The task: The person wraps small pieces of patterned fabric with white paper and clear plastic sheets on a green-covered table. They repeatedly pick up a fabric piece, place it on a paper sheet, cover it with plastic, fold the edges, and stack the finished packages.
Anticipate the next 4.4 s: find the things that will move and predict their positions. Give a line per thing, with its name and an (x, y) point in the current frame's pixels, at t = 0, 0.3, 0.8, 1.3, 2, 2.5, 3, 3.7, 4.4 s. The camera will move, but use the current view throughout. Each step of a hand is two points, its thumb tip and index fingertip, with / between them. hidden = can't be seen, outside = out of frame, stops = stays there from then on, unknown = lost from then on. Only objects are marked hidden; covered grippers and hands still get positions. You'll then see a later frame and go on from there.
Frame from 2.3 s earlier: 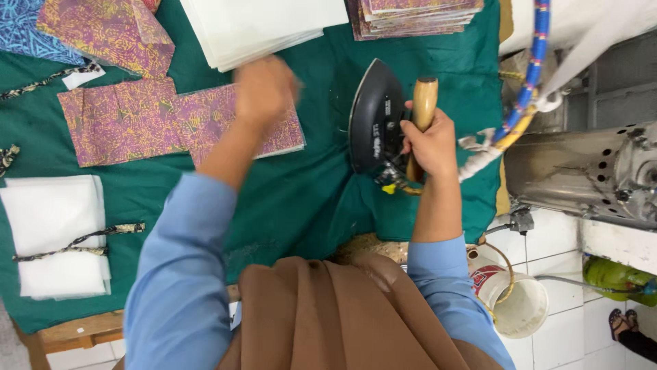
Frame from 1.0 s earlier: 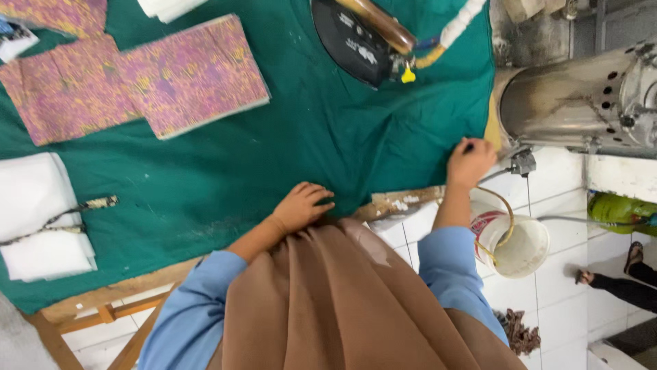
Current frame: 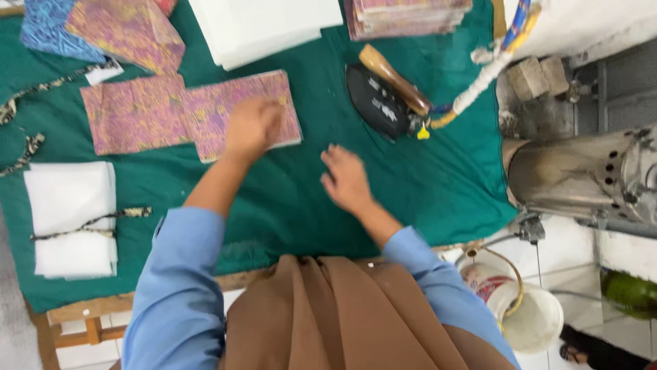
white paper sheet: (265, 23) outside outside (275, 204) (256, 222) stops
left hand: (277, 122)/(278, 117) (254, 26)/(228, 13) (252, 11)/outside (230, 220)/(225, 208) (214, 245)/(190, 220) (236, 272)/(238, 258) (235, 275)/(238, 263) (232, 278)/(236, 265) (243, 265)/(244, 256)
right hand: (330, 175)/(328, 155) (312, 180)/(315, 156) (319, 175)/(323, 151) (313, 199)/(312, 180) (311, 215)/(322, 192) outside outside outside outside

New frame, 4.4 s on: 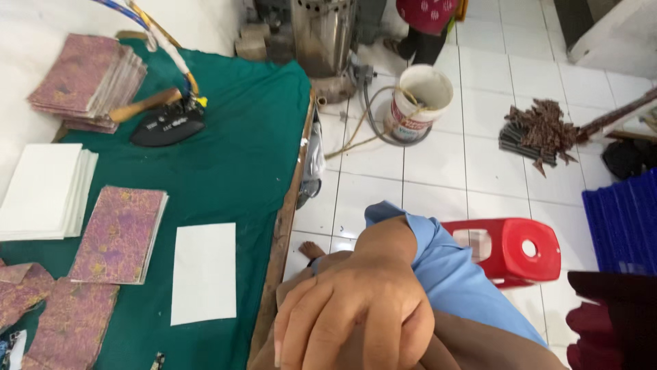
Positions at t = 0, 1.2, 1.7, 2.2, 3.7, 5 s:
white paper sheet: (204, 273) (171, 290) (158, 277) (152, 283) stops
translucent plastic sheet: hidden hidden hidden outside (137, 341) (157, 282)
left hand: (248, 315)/(243, 310) (225, 336)/(194, 346) (170, 317)/(170, 315) outside (134, 363)/(106, 365) (155, 315)/(129, 322)
right hand: outside (197, 245)/(189, 241) (184, 235)/(175, 225) (175, 292)/(145, 286) (127, 310)/(129, 317) (173, 230)/(174, 227)

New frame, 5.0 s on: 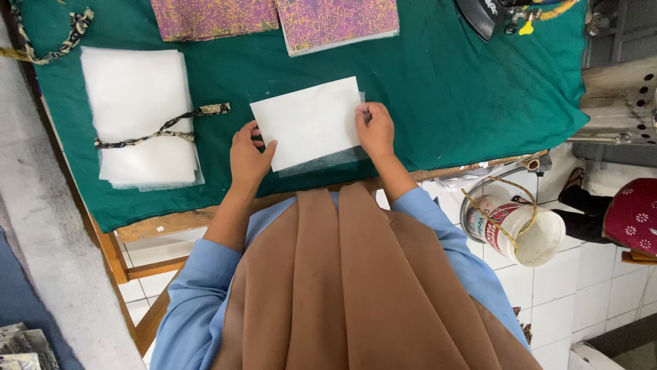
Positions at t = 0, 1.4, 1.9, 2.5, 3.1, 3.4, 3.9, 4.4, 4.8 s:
translucent plastic sheet: (313, 134) (306, 117) stops
pink patterned fabric piece: (216, 15) (216, 15) (216, 15) (216, 15) (216, 15) (216, 15) outside outside outside
left hand: (272, 143)/(253, 123) (267, 121)/(247, 103) (271, 147)/(260, 124) (272, 155)/(258, 127) (295, 156)/(284, 117) (288, 138)/(280, 115) (233, 37)/(231, 26) outside/(195, 8) outside
right hand: (359, 112)/(360, 111) (357, 93)/(366, 78) (356, 117)/(366, 100) (358, 118)/(368, 102) (328, 124)/(336, 90) (337, 122)/(344, 90) (382, 123)/(391, 99) stops

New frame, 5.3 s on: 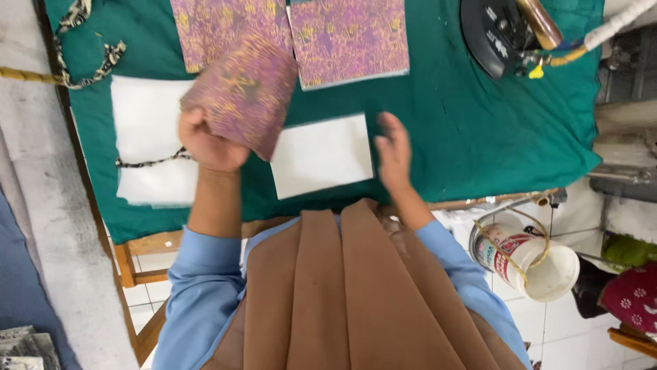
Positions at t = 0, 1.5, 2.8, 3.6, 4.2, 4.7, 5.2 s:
pink patterned fabric piece: (244, 95) (301, 199) (319, 155) (314, 157) (308, 161) (312, 166) (312, 166)
left hand: (198, 112)/(221, 69) (268, 205)/(267, 200) (273, 180)/(273, 165) (270, 171)/(254, 157) (281, 179)/(272, 154) (294, 191)/(276, 158) (262, 174)/(251, 155)
right hand: (382, 140)/(384, 118) (349, 183)/(344, 185) (364, 155)/(366, 142) (367, 157)/(376, 138) (344, 160)/(345, 143) (336, 159)/(337, 140) unknown

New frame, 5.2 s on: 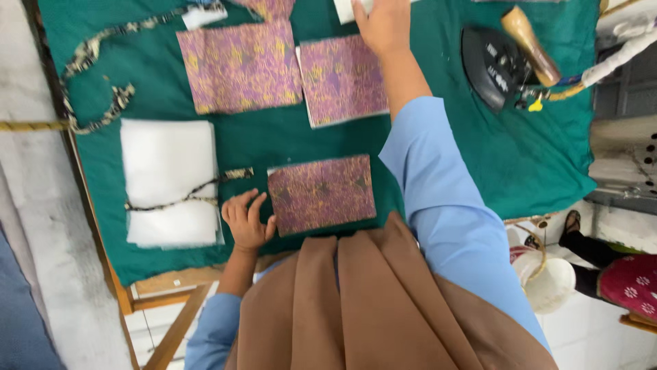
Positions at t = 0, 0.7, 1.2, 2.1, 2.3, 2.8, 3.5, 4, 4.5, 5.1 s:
white paper sheet: (364, 6) outside outside (408, 28) (310, 198) (324, 228) (328, 204) (328, 206) (322, 216) (322, 216)
left hand: (275, 213)/(263, 194) (274, 207)/(262, 192) (274, 206)/(263, 192) (268, 211)/(253, 196) (263, 231)/(258, 199) (285, 227)/(280, 209) (284, 200)/(275, 184) (285, 201)/(274, 186) (312, 218)/(315, 198) (194, 159)/(181, 162)

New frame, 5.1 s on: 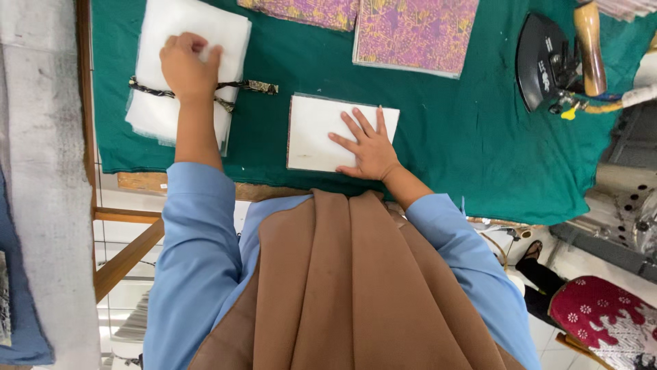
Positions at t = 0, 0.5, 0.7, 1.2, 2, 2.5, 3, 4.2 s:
translucent plastic sheet: (189, 74) (186, 78) (127, 64) (235, 138) (365, 190) (328, 145) (342, 128) (340, 133)
left hand: (214, 43)/(199, 40) (178, 53)/(174, 56) (102, 83)/(102, 77) (303, 189)/(304, 189) (325, 140)/(362, 134) (305, 137)/(302, 126) (303, 124)/(296, 114) (322, 159)/(327, 115)
right hand: (338, 171)/(329, 135) (337, 173)/(328, 137) (336, 172)/(329, 136) (341, 178)/(333, 142) (384, 181)/(371, 180) (386, 152)/(377, 151) (391, 133)/(398, 123) (348, 145)/(357, 111)

